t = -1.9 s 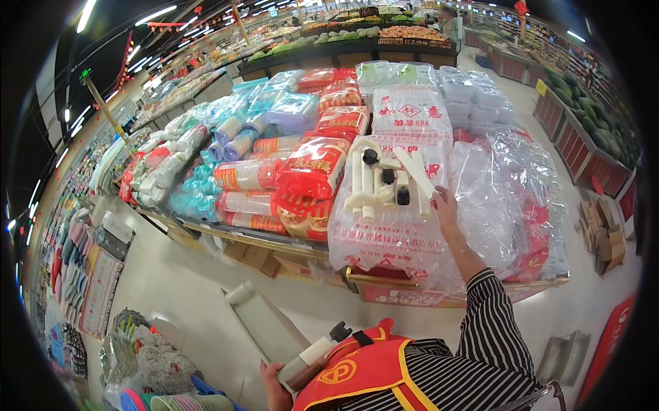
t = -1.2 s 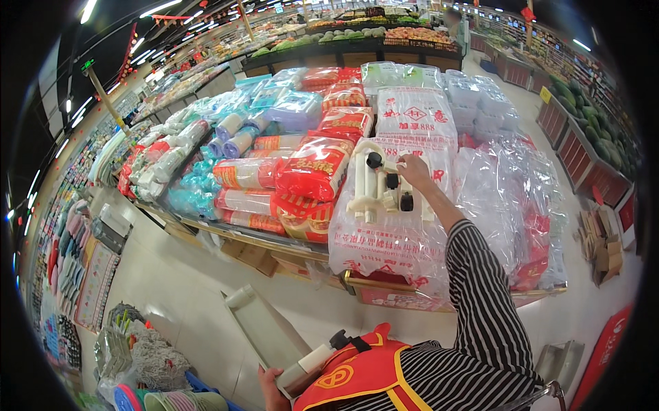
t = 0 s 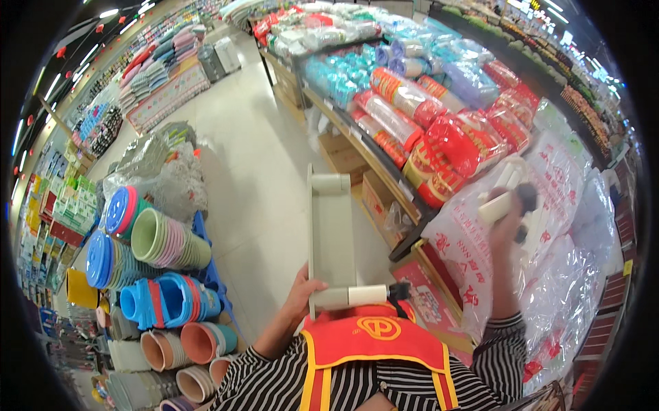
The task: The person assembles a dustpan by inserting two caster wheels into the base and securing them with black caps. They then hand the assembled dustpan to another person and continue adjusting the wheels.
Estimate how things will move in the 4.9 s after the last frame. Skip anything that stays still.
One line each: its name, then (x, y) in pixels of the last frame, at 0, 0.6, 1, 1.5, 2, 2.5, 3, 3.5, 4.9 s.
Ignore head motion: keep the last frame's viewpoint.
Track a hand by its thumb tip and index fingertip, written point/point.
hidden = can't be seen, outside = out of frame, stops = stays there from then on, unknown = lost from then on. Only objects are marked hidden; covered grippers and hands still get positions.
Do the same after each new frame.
gray-green plastic tray base: (331, 238) (334, 237) (345, 239) (338, 251) (323, 237) (322, 234) (322, 229) hidden (333, 219)
cream leg with black caster wheel: (507, 203) (427, 192) (411, 186) (398, 196) (399, 205) (392, 221) (396, 230) (398, 233) (416, 261)
cream leg with black caster wheel: (377, 294) (378, 301) (382, 304) (385, 319) (379, 319) (376, 319) (380, 323) hidden (377, 325)
left hand: (324, 284)/(326, 258) (330, 291)/(329, 261) (340, 296)/(338, 268) (319, 269)/(332, 249) (316, 228)/(321, 213) (318, 238)/(322, 222) (319, 251)/(324, 232) unknown
right hand: (516, 193)/(498, 190) (411, 194)/(417, 183) (409, 184)/(399, 179) (397, 193)/(381, 190) (399, 204)/(384, 197) (384, 223)/(379, 211) (392, 230)/(381, 216) (398, 238)/(410, 202) (424, 276)/(412, 255)

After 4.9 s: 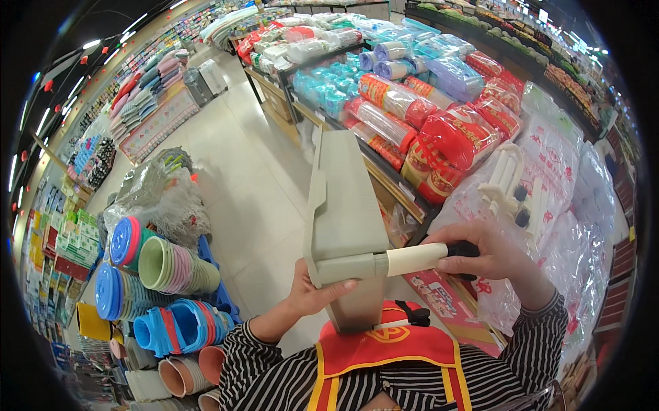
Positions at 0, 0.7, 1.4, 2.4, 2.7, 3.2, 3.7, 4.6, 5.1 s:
gray-green plastic tray base: (346, 226) (347, 220) (357, 218) (351, 220) (349, 218) (386, 241) (392, 305) (385, 317) (382, 305)
cream leg with black caster wheel: (430, 256) (434, 279) (427, 253) (411, 255) (401, 240) (390, 172) (388, 249) (386, 277) (392, 273)
cream leg with black caster wheel: (402, 322) (413, 324) (407, 317) (412, 316) (413, 309) (466, 256) (460, 256) (456, 269) (461, 268)
left hand: (351, 281)/(355, 262) (359, 312)/(363, 291) (369, 277)/(374, 256) (365, 282)/(368, 262) (364, 259)/(365, 241) (364, 221)/(363, 215) (354, 353)/(372, 340) (385, 267)/(398, 257) (402, 261)/(416, 262)
right hand: (440, 269)/(426, 250) (440, 290)/(431, 276) (428, 254)/(431, 237) (429, 248)/(430, 242) (419, 232)/(418, 221) (410, 180)/(407, 174) (375, 226)/(375, 237) (373, 265)/(377, 260) (384, 270)/(379, 270)

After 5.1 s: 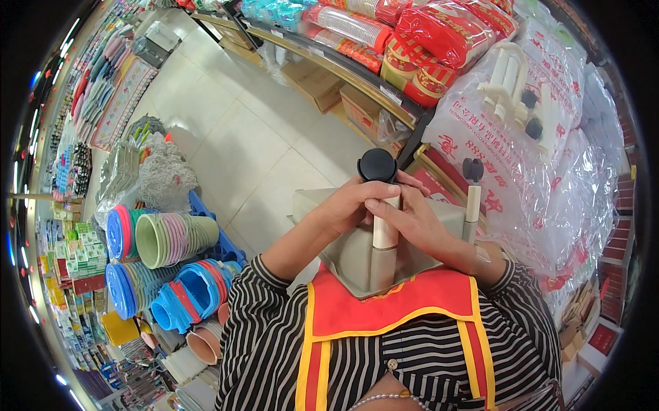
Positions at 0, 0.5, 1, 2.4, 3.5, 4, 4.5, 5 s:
gray-green plastic tray base: (376, 247) (378, 254) (382, 260) (414, 252) (395, 254) (396, 258) (422, 246) (381, 223)
cream leg with black caster wheel: (383, 203) (386, 216) (385, 232) (385, 211) (383, 227) (383, 236) (373, 212) (317, 179)
cream leg with black caster wheel: (473, 193) (474, 207) (476, 219) (484, 201) (476, 208) (474, 210) (475, 196) (443, 175)
left hand: (394, 189)/(413, 185) (398, 207)/(412, 206) (401, 223)/(415, 219) (374, 204)/(378, 205) (388, 205)/(394, 229) (387, 217)/(397, 236) (367, 194)/(381, 211) (310, 156)/(328, 187)
right hand: (372, 202)/(365, 200) (381, 221)/(365, 222) (378, 240)/(368, 238) (394, 210)/(395, 202) (393, 221)/(397, 214) (393, 230)/(396, 224) (394, 215)/(392, 200) (458, 187)/(449, 184)

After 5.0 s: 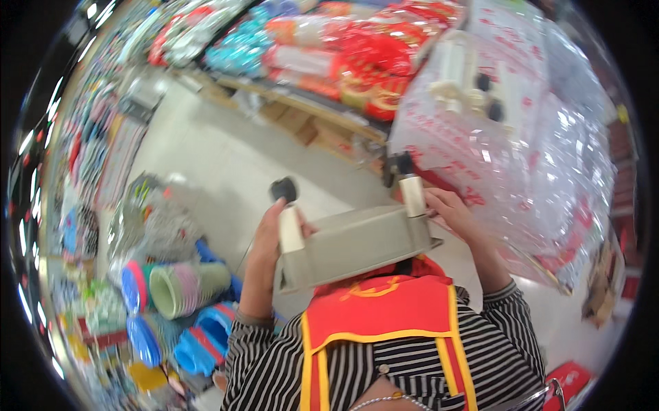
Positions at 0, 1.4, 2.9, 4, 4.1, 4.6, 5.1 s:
gray-green plastic tray base: (355, 247) (341, 288) (320, 291) (322, 284) (319, 278) (329, 211) (310, 178)
cream leg with black caster wheel: (288, 218) (261, 271) (259, 273) (260, 268) (259, 268) (283, 165) (293, 127)
cream leg with black caster wheel: (410, 187) (374, 234) (369, 241) (364, 233) (363, 229) (367, 176) (358, 172)
left hand: (278, 199)/(299, 223) (364, 217)/(386, 230) (349, 245)/(356, 235) (348, 247)/(351, 225) (351, 246)/(352, 221) (327, 255)/(330, 239) (319, 192)/(326, 188)
right hand: (426, 195)/(419, 194) (395, 241)/(384, 239) (373, 224)/(377, 230) (359, 225)/(369, 222) (358, 225)/(368, 217) (367, 166)/(380, 162) (366, 175)/(378, 170)

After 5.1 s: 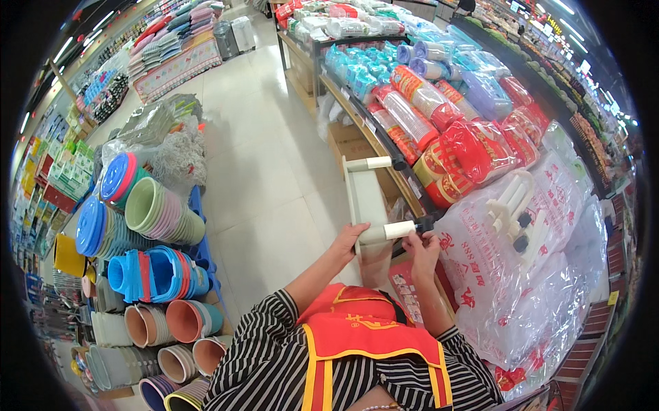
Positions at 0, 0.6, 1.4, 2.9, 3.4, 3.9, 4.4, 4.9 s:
gray-green plastic tray base: (368, 208) (335, 223) (346, 237) (346, 232) (349, 237) (346, 238) (324, 209) (338, 228)
cream leg with black caster wheel: (384, 162) (376, 172) (390, 183) (398, 179) (402, 183) (398, 184) (331, 146) (314, 171)
cream leg with black caster wheel: (408, 228) (359, 279) (373, 304) (379, 303) (380, 312) (378, 310) (384, 223) (394, 210)
left hand: (367, 223)/(370, 224) (327, 261)/(331, 257) (339, 289)/(343, 283) (328, 289)/(334, 284) (334, 293)/(338, 286) (334, 293)/(333, 286) (334, 233)/(340, 236) (362, 242)/(370, 241)
right hand: (412, 234)/(422, 236) (353, 289)/(366, 273) (370, 314)/(381, 298) (407, 299)/(404, 306) (406, 305)/(411, 315) (403, 301)/(409, 313) (436, 196)/(432, 202) (395, 191)/(375, 202)

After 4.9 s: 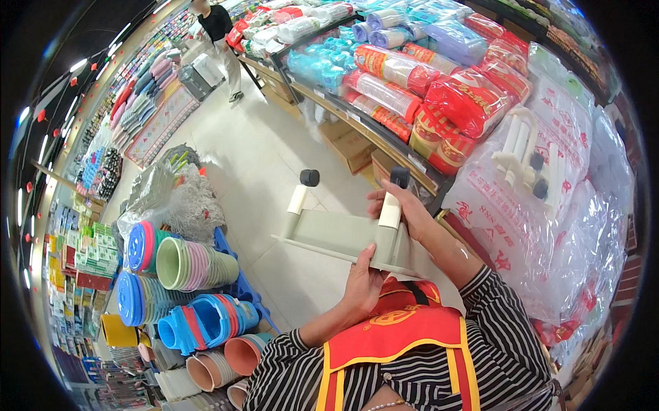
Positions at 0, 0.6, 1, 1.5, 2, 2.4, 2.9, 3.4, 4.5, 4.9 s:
gray-green plastic tray base: (342, 238) (374, 266) (362, 288) (355, 313) (360, 310) (362, 268) (363, 279) (366, 284) (362, 284) (360, 291)
cream leg with black caster wheel: (301, 192) (313, 220) (299, 249) (284, 288) (294, 281) (314, 240) (315, 250) (316, 253) (311, 256) (311, 262)
cream leg with black caster wheel: (392, 202) (429, 223) (414, 241) (384, 267) (390, 263) (405, 224) (408, 237) (411, 241) (403, 241) (401, 249)
left hand: (369, 246)/(379, 239) (309, 257)/(315, 256) (291, 243)/(288, 241) (374, 240)/(393, 254) (379, 248)/(392, 257) (387, 282)/(379, 252) (376, 294)/(388, 276) (380, 298)/(391, 279) (377, 303)/(391, 284) (375, 308)/(386, 293)
right hand: (386, 184)/(372, 199) (425, 203)/(413, 220) (404, 224)/(391, 245) (373, 252)/(366, 276) (380, 249)/(373, 268) (399, 209)/(388, 226) (401, 223)/(397, 240) (408, 224)/(402, 241) (404, 232)/(394, 249) (402, 238)/(393, 256)

